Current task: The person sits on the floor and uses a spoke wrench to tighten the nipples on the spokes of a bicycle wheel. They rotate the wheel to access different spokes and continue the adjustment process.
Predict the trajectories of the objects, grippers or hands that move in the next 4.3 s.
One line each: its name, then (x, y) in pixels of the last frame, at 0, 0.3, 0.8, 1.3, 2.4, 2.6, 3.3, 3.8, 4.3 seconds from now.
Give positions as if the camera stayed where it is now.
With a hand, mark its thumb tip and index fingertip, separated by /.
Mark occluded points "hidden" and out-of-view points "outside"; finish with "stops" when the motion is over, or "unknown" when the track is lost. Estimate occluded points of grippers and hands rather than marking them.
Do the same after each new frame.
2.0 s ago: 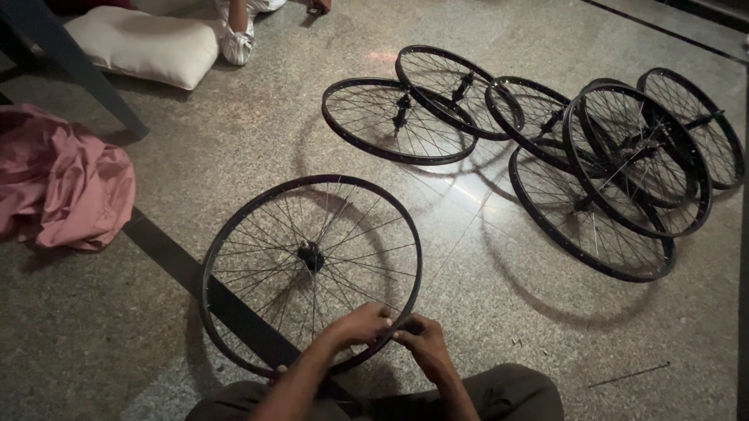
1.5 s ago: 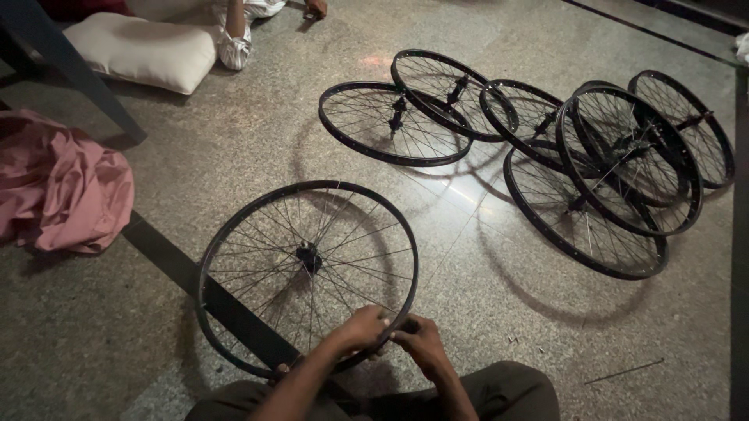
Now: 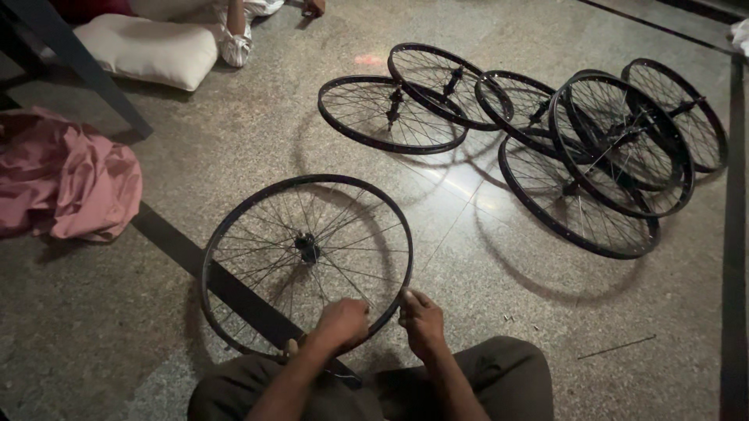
left hand: (363, 322)/(362, 317) (368, 321)/(364, 316) (381, 312)/(381, 319) (386, 308)/(386, 319) (387, 304)/(388, 313) (386, 301)/(386, 310) (385, 301)/(382, 309) (390, 308)/(387, 317) (386, 308)/(379, 308)
right hand: (406, 294)/(400, 291) (407, 298)/(405, 292) (394, 331)/(391, 324) (391, 327)/(391, 322) (390, 319)/(392, 315) stops

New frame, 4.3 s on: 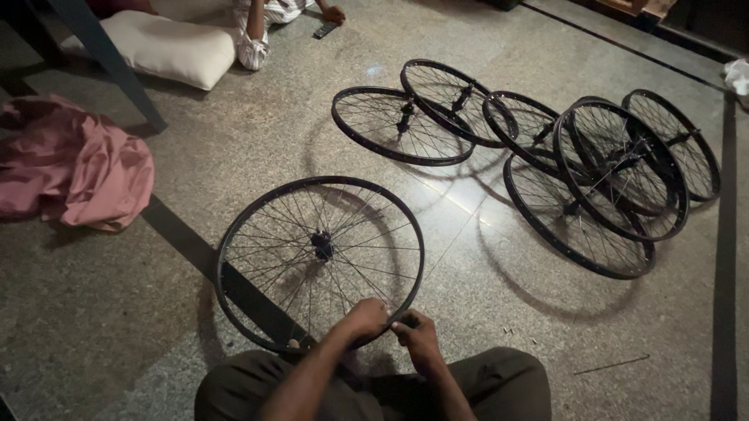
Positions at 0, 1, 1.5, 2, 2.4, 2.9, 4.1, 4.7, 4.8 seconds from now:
left hand: (388, 315)/(381, 314) (391, 314)/(382, 316) (390, 314)/(382, 316) (387, 315)/(380, 319) (383, 320)/(377, 324) (389, 322)/(382, 337) (360, 276)/(344, 270) (347, 256)/(348, 278) (341, 252)/(347, 275)
right hand: (394, 324)/(394, 323) (395, 324)/(395, 323) (394, 325)/(395, 323) (393, 326)/(392, 323) (435, 308)/(430, 302) (436, 304)/(432, 303) (417, 302)/(416, 302) (403, 312)/(407, 313) (398, 313)/(401, 314)

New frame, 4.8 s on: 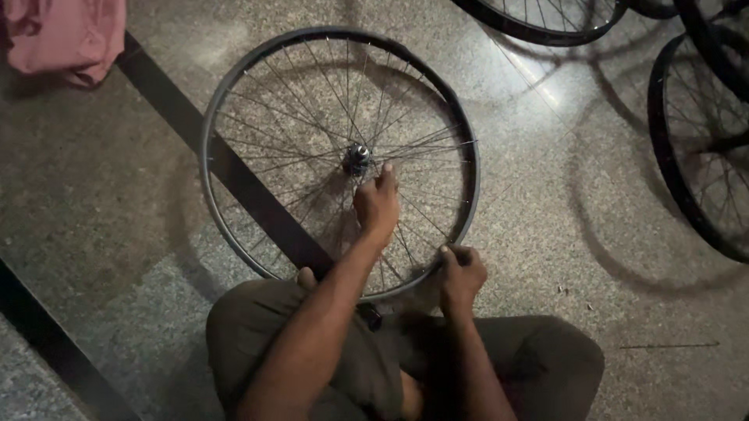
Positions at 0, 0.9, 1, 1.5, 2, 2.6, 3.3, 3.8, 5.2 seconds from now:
black spoked bicycle wheel: (342, 164) (337, 152) (335, 150) (335, 151) (334, 151) (330, 152) (333, 151) (328, 154) (337, 157)
left hand: (390, 165)/(391, 192) (383, 153)/(374, 172) (379, 163)/(372, 173) (391, 187)/(379, 183) (392, 178)/(394, 171) (399, 153)/(395, 144) (394, 153)/(387, 151) (391, 161)/(383, 160) (393, 255)/(387, 248)
right hand: (446, 248)/(449, 249) (424, 253)/(427, 253) (424, 251)/(427, 252) (426, 249)/(429, 250) (426, 250)/(429, 251) (429, 250)/(431, 253) (431, 250)/(434, 250) (453, 238)/(451, 240) (452, 232)/(450, 226)

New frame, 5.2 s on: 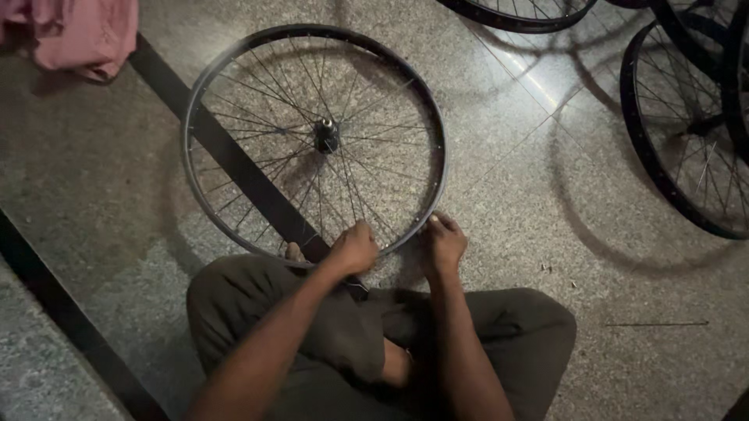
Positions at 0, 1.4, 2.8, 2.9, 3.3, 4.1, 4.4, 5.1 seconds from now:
black spoked bicycle wheel: (316, 144) (312, 129) stops
left hand: (373, 239)/(368, 232) (395, 203)/(385, 203) (407, 203)/(408, 210) (408, 202)/(406, 207) (406, 205)/(406, 208) (397, 192)/(396, 198) stops
right hand: (430, 215)/(429, 210) (400, 226)/(410, 219) (412, 217)/(414, 210) (411, 218)/(416, 210) (409, 218)/(411, 212) (401, 219)/(406, 210) (397, 220)/(405, 214) (400, 213)/(402, 210)

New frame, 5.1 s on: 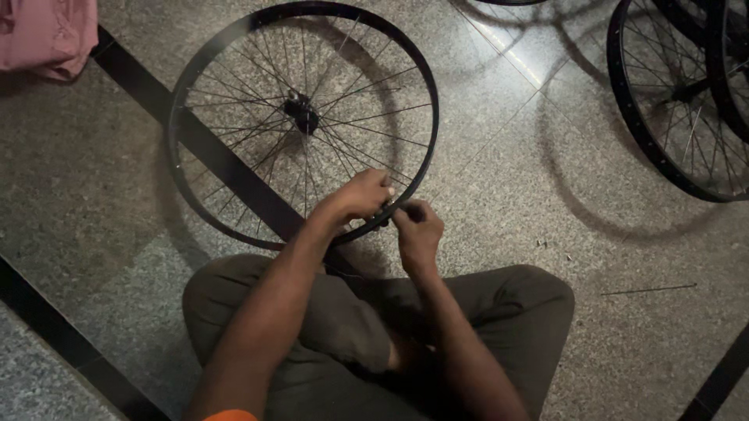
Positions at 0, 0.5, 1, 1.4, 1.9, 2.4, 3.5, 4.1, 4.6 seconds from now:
left hand: (393, 192)/(387, 196) (396, 197)/(389, 198) (403, 195)/(394, 199) (403, 196)/(395, 199) (403, 184)/(399, 193) (399, 188)/(395, 196) (409, 187)/(401, 188) (405, 184)/(395, 186) (403, 189)/(396, 191)
right hand: (395, 208)/(398, 205) (398, 210)/(400, 207) (446, 209)/(435, 216) (523, 206)/(516, 207) (431, 206)/(427, 206) (427, 202)/(424, 199) (432, 203)/(434, 197) (426, 201)/(427, 195) (408, 207)/(410, 204)

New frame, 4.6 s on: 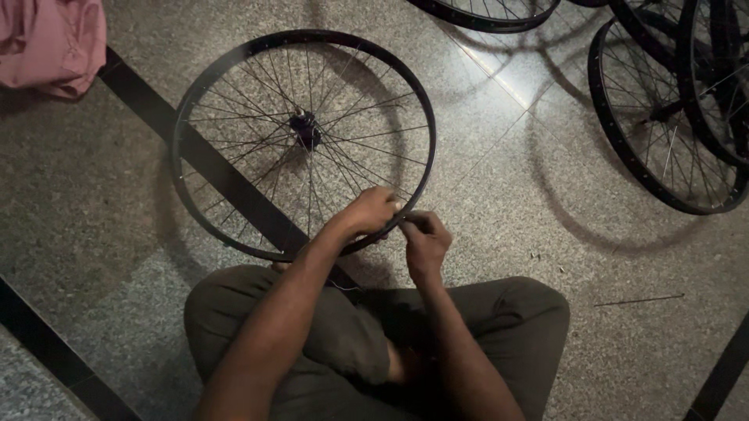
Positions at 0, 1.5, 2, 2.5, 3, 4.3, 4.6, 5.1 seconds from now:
black spoked bicycle wheel: (304, 140) (310, 147) (309, 144) (312, 147) (310, 148) (309, 144) (310, 142) (330, 141)
left hand: (398, 204)/(392, 206) (401, 216)/(393, 221) (406, 212)/(397, 213) (398, 220)/(395, 222) (389, 218)/(383, 222) (392, 201)/(382, 201) (390, 215)/(385, 214) (402, 211)/(397, 214)
right hand: (404, 222)/(406, 219) (403, 227)/(410, 222) (402, 225)/(404, 220) (405, 224)/(407, 225) (455, 215)/(456, 208) (422, 203)/(420, 201) (429, 204)/(429, 203) (428, 226)/(428, 220)

